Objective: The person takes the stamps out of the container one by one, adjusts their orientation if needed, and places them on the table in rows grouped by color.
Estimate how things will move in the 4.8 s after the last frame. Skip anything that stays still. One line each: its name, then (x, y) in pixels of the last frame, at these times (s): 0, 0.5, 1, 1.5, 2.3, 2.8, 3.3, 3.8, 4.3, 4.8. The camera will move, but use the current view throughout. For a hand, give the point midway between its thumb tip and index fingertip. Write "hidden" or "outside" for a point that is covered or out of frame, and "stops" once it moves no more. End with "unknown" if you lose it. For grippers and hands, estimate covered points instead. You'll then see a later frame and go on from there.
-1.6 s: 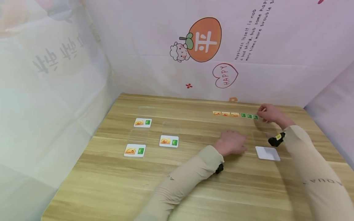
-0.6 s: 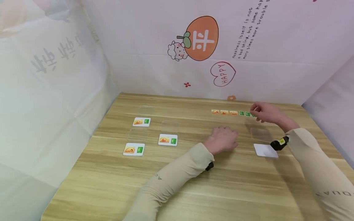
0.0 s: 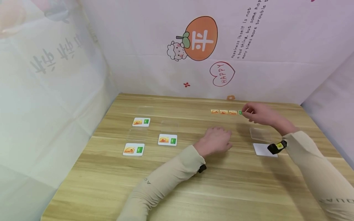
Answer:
left hand: (232, 143) (226, 143) (218, 140) (204, 139) (185, 131) (177, 128) (172, 128) (169, 132) (167, 136) (168, 139)
right hand: (245, 114) (239, 115) (232, 116) (221, 121) (203, 125) (195, 126) (186, 128) (176, 130) (171, 134) (172, 137)

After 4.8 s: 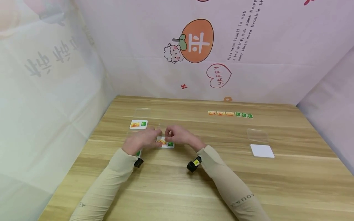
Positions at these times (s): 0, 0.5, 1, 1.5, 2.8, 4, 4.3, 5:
orange and yellow stamp: (163, 142) (163, 142) (161, 142) (160, 142) (162, 141) (169, 133) (171, 132) (176, 131)
right hand: (169, 139) (168, 141) (168, 141) (168, 141) (170, 140) (175, 130) (177, 129) (182, 128)

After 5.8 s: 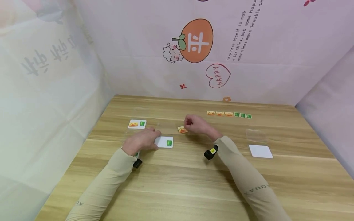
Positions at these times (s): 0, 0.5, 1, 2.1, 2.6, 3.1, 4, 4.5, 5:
orange and yellow stamp: (183, 130) (186, 127) (190, 123) (194, 116) (197, 114) (199, 113) (202, 113) stops
right hand: (189, 127) (192, 124) (196, 120) (200, 114) (202, 111) (205, 110) (209, 111) stops

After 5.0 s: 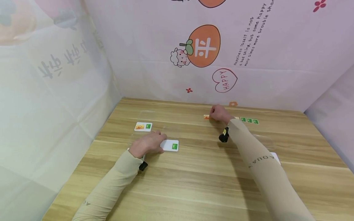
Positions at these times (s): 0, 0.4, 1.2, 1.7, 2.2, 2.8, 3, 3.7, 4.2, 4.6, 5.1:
right hand: (215, 115) (215, 115) (213, 115) (211, 114) (207, 116) (204, 119) (202, 121) (197, 124) (191, 126) (189, 127) (186, 131)

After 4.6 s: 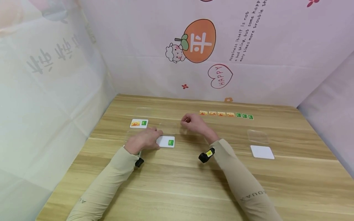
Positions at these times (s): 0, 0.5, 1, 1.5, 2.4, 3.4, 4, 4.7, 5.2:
right hand: (185, 123) (182, 127) (180, 132) (178, 135) (175, 139) (174, 143) (174, 142) stops

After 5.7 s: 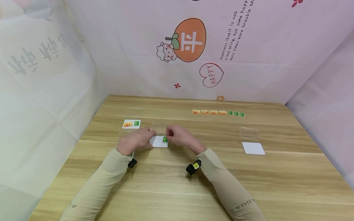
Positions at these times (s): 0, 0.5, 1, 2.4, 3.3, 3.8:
green stamp: (165, 139) (168, 136) (172, 132) (183, 123) (191, 118) (197, 116)
right hand: (171, 138) (174, 135) (178, 131) (190, 122) (197, 117) (203, 115)

